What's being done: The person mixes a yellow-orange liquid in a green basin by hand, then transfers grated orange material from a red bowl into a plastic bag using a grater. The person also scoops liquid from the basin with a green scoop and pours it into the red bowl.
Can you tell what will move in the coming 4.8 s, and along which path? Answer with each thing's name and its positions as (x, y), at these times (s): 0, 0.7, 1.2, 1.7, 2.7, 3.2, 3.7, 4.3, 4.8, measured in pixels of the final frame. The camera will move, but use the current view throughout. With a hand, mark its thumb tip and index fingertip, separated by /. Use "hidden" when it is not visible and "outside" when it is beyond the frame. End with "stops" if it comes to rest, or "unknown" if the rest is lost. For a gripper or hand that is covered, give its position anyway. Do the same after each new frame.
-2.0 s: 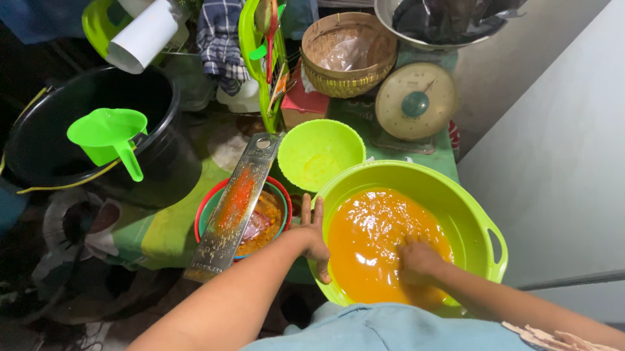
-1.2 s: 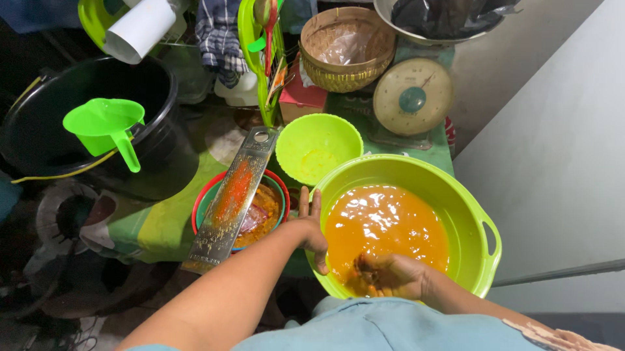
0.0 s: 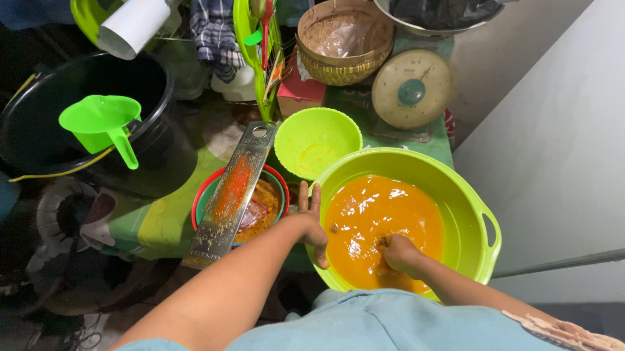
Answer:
clump of orange-brown pulp: (384, 245) (387, 244) (393, 247) (387, 243) (397, 238) (396, 240) (375, 229) hidden hidden
right hand: (379, 247)/(378, 255) (381, 245)/(382, 258) (395, 253)/(390, 253) (384, 240)/(380, 240) (400, 253)/(394, 251) (399, 248)/(391, 241) (367, 239)/(374, 227) (365, 242)/(352, 219) (399, 255)/(396, 243)

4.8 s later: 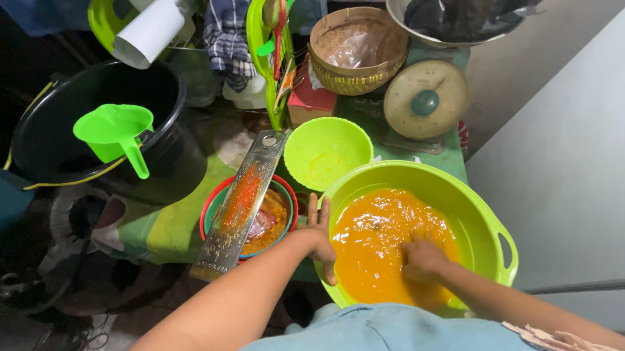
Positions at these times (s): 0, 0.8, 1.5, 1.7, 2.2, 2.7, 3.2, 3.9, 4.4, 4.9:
clump of orange-brown pulp: hidden (376, 280) (399, 262) (401, 269) (402, 260) (404, 259) (404, 253) hidden hidden hidden
right hand: (411, 270)/(408, 257) (381, 283)/(372, 274) (396, 259)/(401, 276) (399, 267)/(396, 273) (396, 258)/(403, 276) (396, 258)/(404, 273) (398, 255)/(398, 259) (380, 229)/(387, 211) (361, 278)/(355, 251) (391, 313)/(388, 308)

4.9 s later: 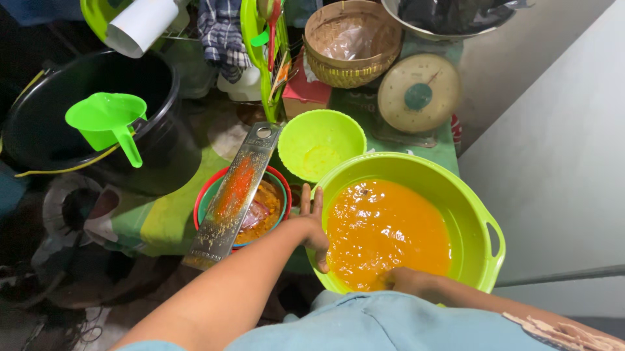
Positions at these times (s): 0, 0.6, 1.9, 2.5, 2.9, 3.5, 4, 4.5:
clump of orange-brown pulp: hidden (398, 261) (401, 247) (401, 251) (397, 255) (406, 245) (399, 244) hidden
right hand: (381, 299)/(379, 295) (391, 252)/(384, 248) (400, 238)/(399, 257) (399, 241)/(400, 258) (397, 245)/(392, 251) (405, 243)/(403, 248) (395, 242)/(393, 244) (346, 247)/(340, 233)

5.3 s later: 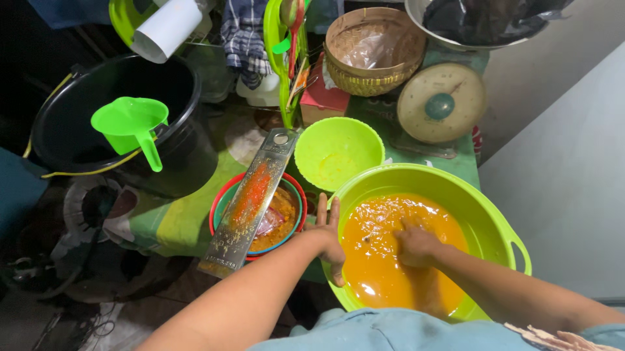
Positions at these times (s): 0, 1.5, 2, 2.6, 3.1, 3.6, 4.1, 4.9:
right hand: (403, 252)/(395, 232) (397, 263)/(388, 261) (403, 264)/(395, 261) (404, 261)/(403, 276) (408, 255)/(405, 263) (410, 224)/(424, 213) (369, 237)/(374, 229) (387, 315)/(389, 309)

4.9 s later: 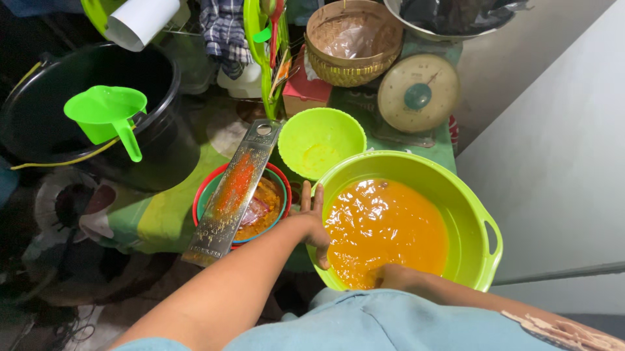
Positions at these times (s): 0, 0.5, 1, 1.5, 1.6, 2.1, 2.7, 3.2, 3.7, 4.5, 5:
clump of orange-brown pulp: hidden (385, 260) (386, 253) (382, 255) (384, 249) (384, 244) (382, 242) (386, 240) hidden hidden hidden
right hand: (372, 295)/(374, 291) (383, 244)/(378, 250) (381, 243)/(382, 256) (377, 246)/(377, 256) (375, 247)/(377, 257) (382, 247)/(378, 252) (380, 241)/(379, 251) (381, 242)/(376, 241) (356, 239)/(350, 233) (366, 243)/(356, 227) (401, 248)/(399, 240)

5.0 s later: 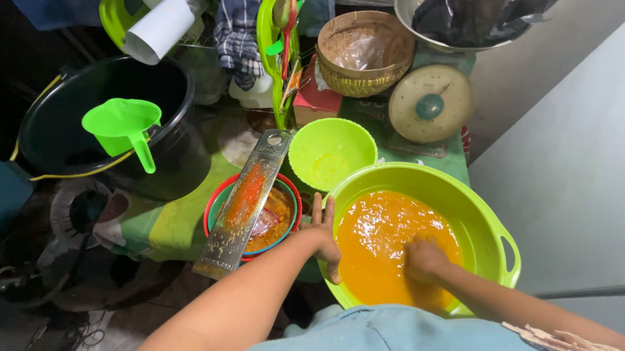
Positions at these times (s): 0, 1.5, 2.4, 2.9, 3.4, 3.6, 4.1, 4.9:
clump of orange-brown pulp: hidden (386, 267) (387, 263) (392, 262) (401, 232) hidden hidden hidden
right hand: (411, 262)/(409, 254) (382, 260)/(379, 274) (385, 253)/(382, 269) (390, 249)/(383, 255) (395, 243)/(400, 228) (409, 232)/(423, 217) (365, 234)/(369, 224) (384, 311)/(378, 304)

